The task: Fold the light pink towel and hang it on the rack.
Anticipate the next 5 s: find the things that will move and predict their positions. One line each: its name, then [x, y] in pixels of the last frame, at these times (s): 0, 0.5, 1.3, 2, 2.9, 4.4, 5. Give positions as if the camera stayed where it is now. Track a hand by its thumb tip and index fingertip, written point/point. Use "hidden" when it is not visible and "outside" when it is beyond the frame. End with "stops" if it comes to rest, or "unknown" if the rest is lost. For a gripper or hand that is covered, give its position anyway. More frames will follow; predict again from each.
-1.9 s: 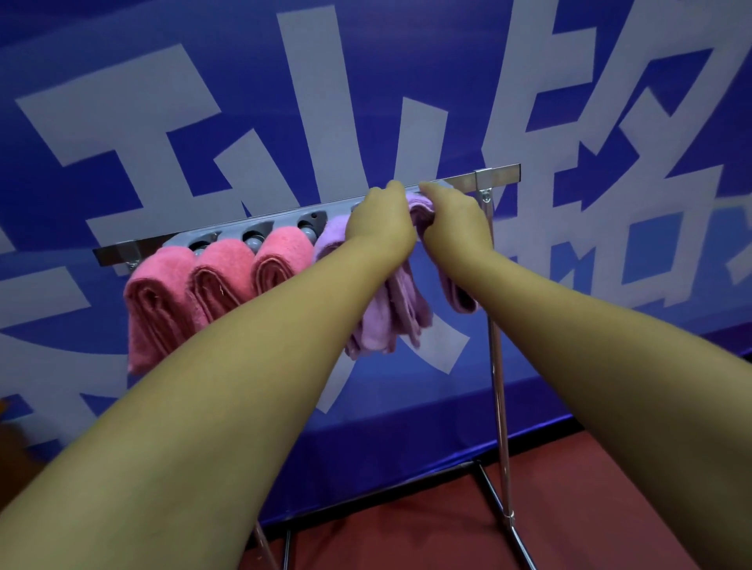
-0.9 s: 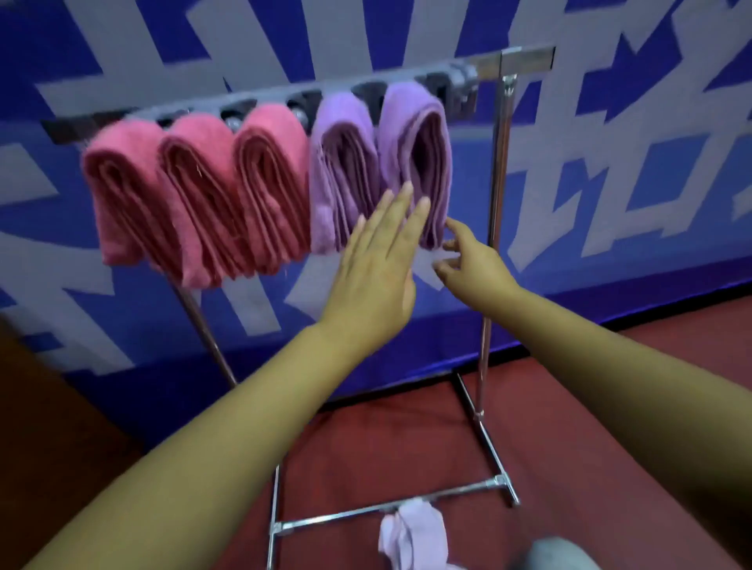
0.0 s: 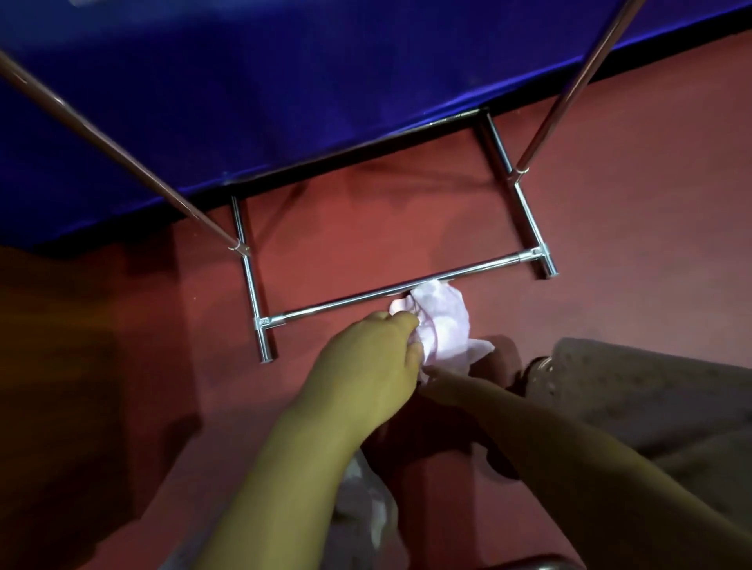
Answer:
light pink towel: [441, 329] [432, 329] outside hidden hidden hidden hidden
left hand: [420, 332]/[421, 311] [388, 315]/[397, 300] [527, 509]/[478, 379] unknown
right hand: [418, 389]/[421, 374] [450, 344]/[453, 349] unknown

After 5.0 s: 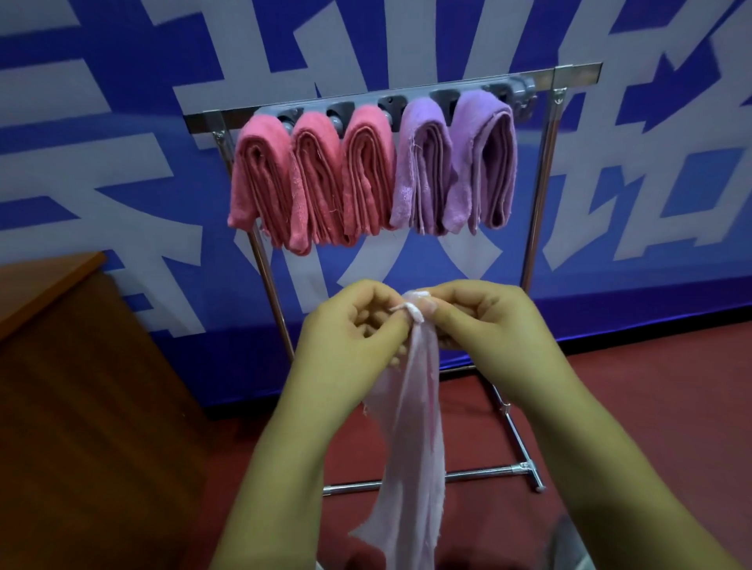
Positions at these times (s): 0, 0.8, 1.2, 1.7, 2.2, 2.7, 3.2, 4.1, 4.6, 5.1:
light pink towel: [411, 435] [443, 415] [450, 407] [419, 371] [400, 404] [415, 409] [404, 415] [427, 389] [415, 397] [387, 370]
left hand: [417, 307]/[411, 315] [418, 381]/[408, 370] [384, 386]/[363, 382] [308, 246]/[299, 209] [321, 297]/[339, 275] [390, 293]/[392, 288] [386, 300]/[393, 282] [388, 309]/[370, 313] [416, 250]/[421, 236] [401, 206]/[422, 196]
right hand: [417, 300]/[404, 301] [457, 281]/[434, 288] [490, 268]/[481, 276] [509, 202]/[490, 212] [448, 266]/[451, 276] [390, 290]/[388, 296] [394, 307]/[387, 290] [428, 276]/[410, 269] [413, 262]/[402, 238] [402, 371]/[402, 354]

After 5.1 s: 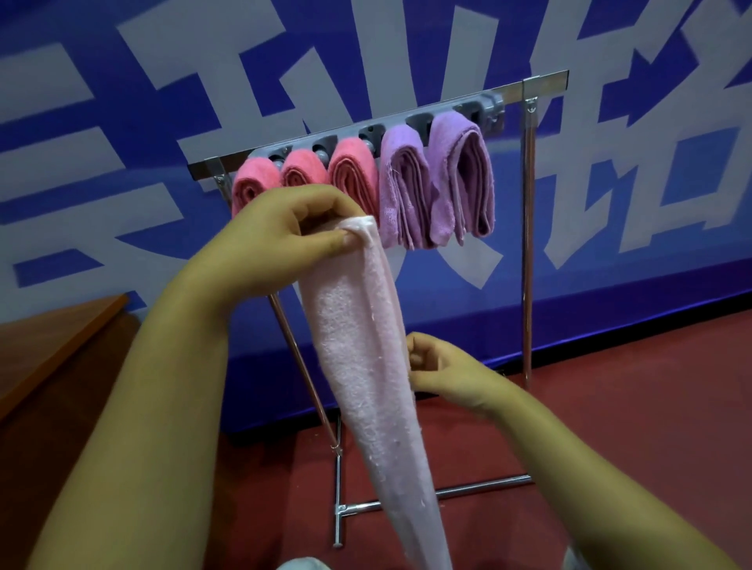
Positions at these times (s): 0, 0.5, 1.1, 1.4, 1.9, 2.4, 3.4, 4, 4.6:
light pink towel: [374, 382] [388, 364] [385, 355] [369, 347] [372, 341] [386, 361] [409, 394] [402, 408] [413, 370]
left hand: [365, 234]/[380, 224] [340, 217]/[355, 205] [345, 164]/[352, 158] [340, 151]/[345, 142] [313, 144]/[321, 135] [294, 177]/[293, 181] [402, 392]/[406, 367] [387, 319]/[398, 303] [376, 326]/[378, 282]
right hand: [394, 382]/[394, 366] [402, 369]/[425, 353] [410, 388]/[409, 389] [400, 384]/[416, 394] [413, 375]/[415, 363] [443, 418]/[407, 411] [416, 291]/[382, 289] [420, 322]/[383, 336] [392, 249]/[373, 261]

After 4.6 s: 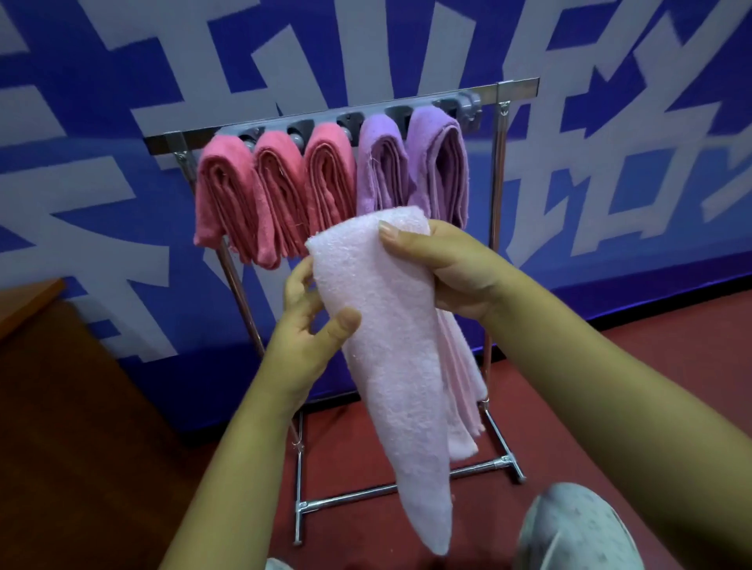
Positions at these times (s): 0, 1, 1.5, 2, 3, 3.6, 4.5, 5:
light pink towel: [397, 358] [419, 288] [414, 272] [409, 243] [476, 193] [456, 238] [512, 176] [551, 139]
left hand: [364, 313]/[361, 270] [445, 400]/[434, 373] [427, 380]/[421, 348] [425, 361]/[412, 344] [407, 302]/[398, 276] [389, 219]/[394, 219] [446, 112]/[460, 102] [525, 133]/[487, 106]
right hand: [379, 235]/[359, 247] [417, 134]/[392, 130] [413, 99]/[402, 101] [412, 65]/[397, 68] [564, 22]/[559, 42] [569, 197]/[559, 222] [530, 182]/[516, 179] [566, 45]/[551, 40]

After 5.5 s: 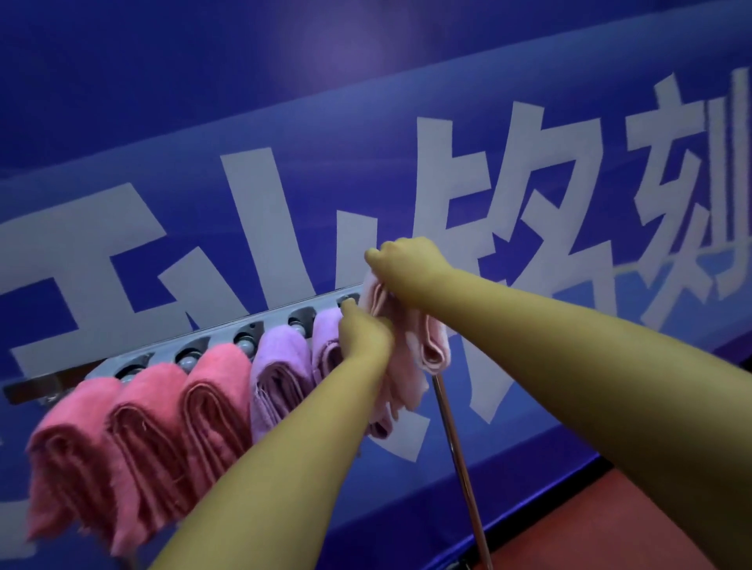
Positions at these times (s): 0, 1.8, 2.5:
light pink towel: [408, 341] [394, 344] [383, 371]
left hand: [376, 315]/[366, 307] [402, 365]/[405, 358] [379, 505]/[388, 480]
right hand: [395, 265]/[381, 255] [403, 340]/[399, 317] [404, 369]/[371, 347]

